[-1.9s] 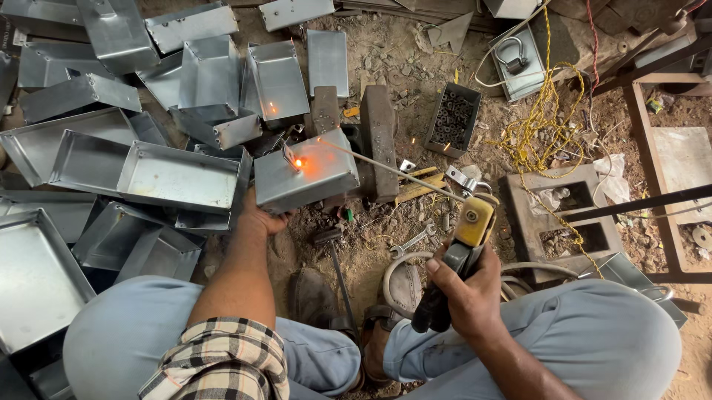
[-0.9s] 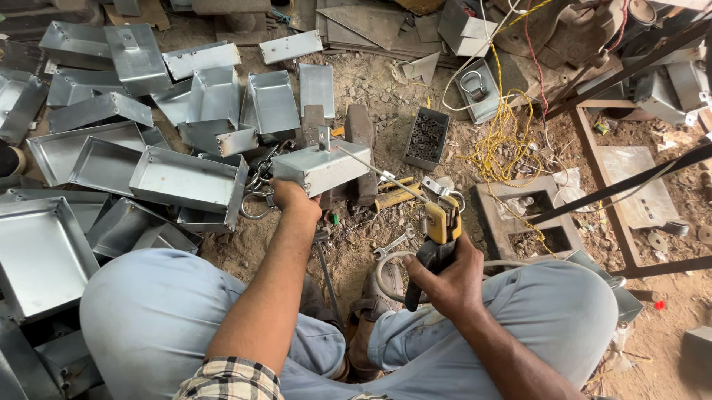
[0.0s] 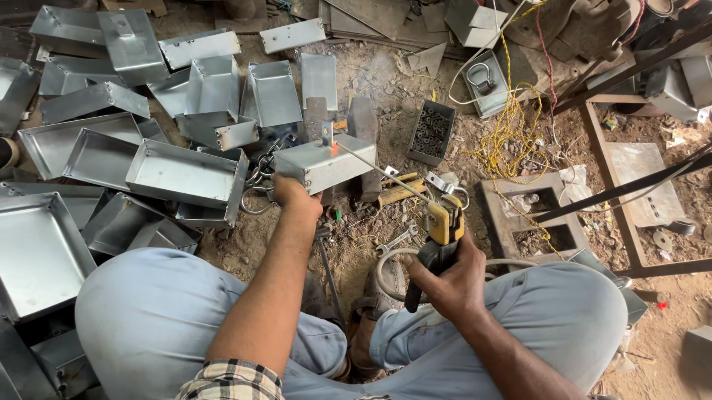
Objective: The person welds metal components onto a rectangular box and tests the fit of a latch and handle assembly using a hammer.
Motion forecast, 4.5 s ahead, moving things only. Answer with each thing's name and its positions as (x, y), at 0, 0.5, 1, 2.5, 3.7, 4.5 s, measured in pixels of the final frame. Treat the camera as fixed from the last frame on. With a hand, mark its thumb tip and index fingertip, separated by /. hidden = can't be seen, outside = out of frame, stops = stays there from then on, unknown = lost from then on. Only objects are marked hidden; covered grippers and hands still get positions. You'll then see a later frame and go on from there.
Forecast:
galvanized metal box with welded tab: (325, 163) (327, 163) (325, 164) (316, 139) stops
yellow and black welding electrode holder: (435, 244) (436, 247) (434, 247) (451, 240) (434, 246) (432, 246)
left hand: (275, 172)/(292, 165) (274, 171)/(294, 165) (281, 167)/(294, 160) (280, 135)/(289, 158) (283, 138)/(292, 160) (284, 140)/(296, 157)

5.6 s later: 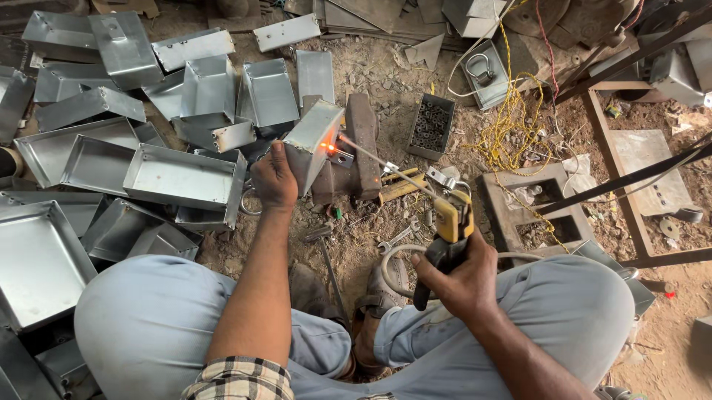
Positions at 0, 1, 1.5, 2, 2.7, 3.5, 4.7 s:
galvanized metal box with welded tab: (314, 144) (313, 144) (313, 145) (313, 145) (312, 145) (329, 142) (343, 129)
yellow and black welding electrode holder: (445, 242) (435, 245) (459, 235) (460, 236) (457, 240) (476, 238) (475, 190)
left hand: (277, 143)/(287, 163) (279, 145)/(294, 157) (277, 143)/(286, 166) (275, 145)/(287, 164) (272, 146)/(290, 170) (271, 123)/(290, 132) (303, 144)/(314, 145)
right hand: (418, 256)/(441, 239) (412, 263)/(435, 245) (428, 249)/(453, 236) (429, 248)/(455, 238) (427, 252)/(452, 238) (443, 245)/(468, 235) (440, 199)/(469, 188)

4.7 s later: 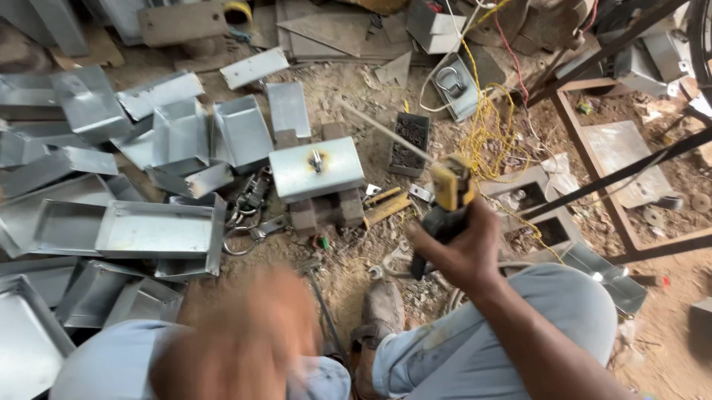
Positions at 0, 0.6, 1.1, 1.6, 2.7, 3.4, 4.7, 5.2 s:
yellow and black welding electrode holder: (444, 213) (427, 236) (436, 226) (430, 228) (417, 236) stops
left hand: (259, 204)/(273, 199) (364, 259)/(362, 253) (364, 270)/(362, 257) (372, 273)/(368, 257) (409, 292)/(400, 276) stops
right hand: (412, 226)/(439, 211) (399, 254)/(421, 226) (407, 242)/(432, 213) (402, 244)/(427, 216) (393, 256)/(413, 230) stops

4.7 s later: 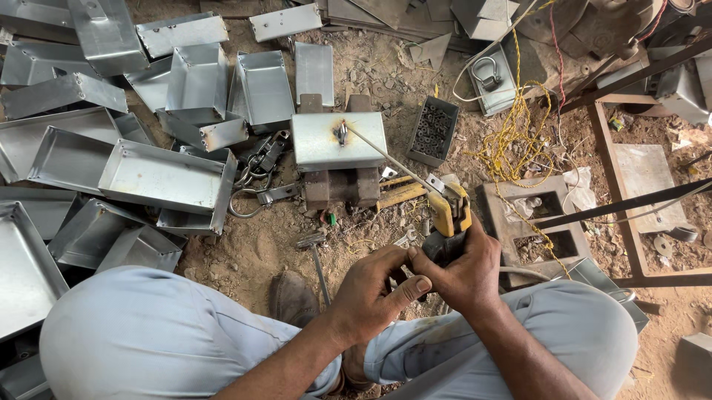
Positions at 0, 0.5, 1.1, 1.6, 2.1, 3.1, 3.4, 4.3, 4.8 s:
yellow and black welding electrode holder: (446, 231) (448, 231) (445, 232) (444, 234) (447, 235) (446, 232) (456, 236) (496, 225) (518, 226)
left hand: (428, 285)/(419, 271) (423, 285)/(413, 271) (427, 283)/(418, 254) (430, 284)/(418, 251) (428, 286)/(416, 269) (429, 284)/(421, 259) (430, 288)/(422, 255) (354, 331)/(352, 318) (331, 330)/(329, 320)
right hand: (414, 250)/(440, 225) (413, 250)/(442, 225) (416, 251)/(439, 219) (416, 254)/(441, 228) (415, 251)/(442, 227) (417, 254)/(443, 218) (420, 247)/(451, 225) (461, 231)/(491, 206) (481, 227)/(511, 213)

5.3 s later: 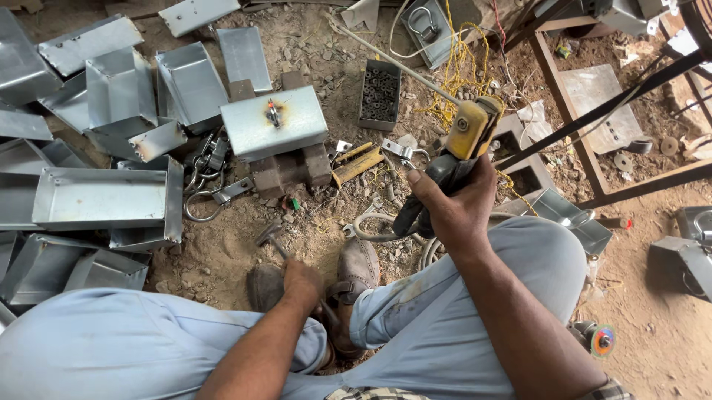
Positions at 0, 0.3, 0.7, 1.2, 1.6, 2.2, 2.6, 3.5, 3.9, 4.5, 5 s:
yellow and black welding electrode holder: (451, 164) (450, 167) (432, 163) (319, 163) (345, 173) (413, 170) (421, 180) (416, 181) (395, 167) (343, 141) (356, 144)
small hammer with thin metal handle: (290, 264) (277, 246) (292, 229) (289, 230) (285, 231) (280, 234) stops
left hand: (314, 313)/(309, 286) (327, 248)/(310, 239) (348, 215)/(359, 196) (338, 235)/(328, 232) (370, 201)/(357, 198) (414, 233)/(398, 210) (404, 244)/(384, 230) (398, 245)/(382, 236) (392, 248)/(391, 216) (364, 221)/(360, 173) (373, 218)/(366, 187)
right hand: (414, 176)/(442, 148) (415, 177)/(444, 148) (400, 179)/(428, 153) (364, 222)/(383, 147) (542, 282)/(543, 277) (510, 281)/(499, 281) (522, 242)/(518, 243) (545, 263)/(554, 263) (559, 177)/(576, 158) (361, 190)/(360, 155) (373, 192)/(356, 147)

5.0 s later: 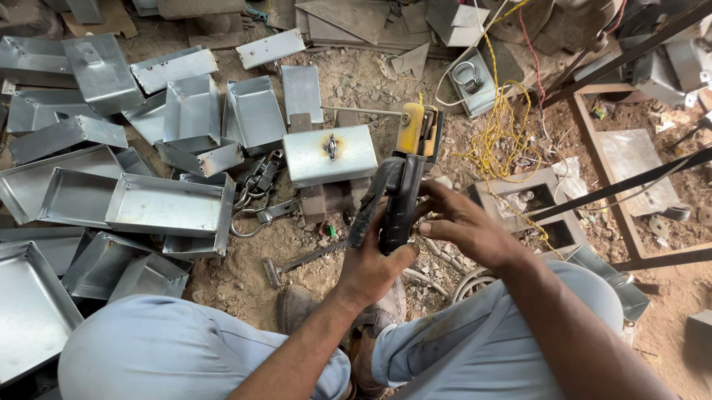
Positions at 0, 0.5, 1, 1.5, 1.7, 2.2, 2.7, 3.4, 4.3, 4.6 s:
yellow and black welding electrode holder: (403, 180) (420, 179) (494, 150) (500, 180) (517, 161) (508, 169) (498, 168) (494, 173) (485, 179) (480, 188)
small metal bracket with a hole: hidden hidden (354, 190) (332, 161) (308, 176) (300, 187) (306, 184) (299, 183) (308, 185) (309, 181)
left hand: (414, 253)/(408, 222) (415, 238)/(406, 198) (363, 208)/(357, 175) (323, 169)/(321, 166) (307, 178)/(307, 175) (297, 188)/(301, 189) (312, 194)/(311, 190) (307, 193)/(301, 191) (311, 197)/(314, 196) (310, 196)/(314, 196)
right hand: (418, 228)/(403, 183) (421, 197)/(413, 181) (499, 158)/(495, 143) (527, 146)/(491, 151) (550, 136)/(502, 156) (540, 149)/(497, 152) (529, 155)/(490, 157) (501, 171)/(486, 166) (464, 202)/(472, 172) (453, 222)/(469, 184)

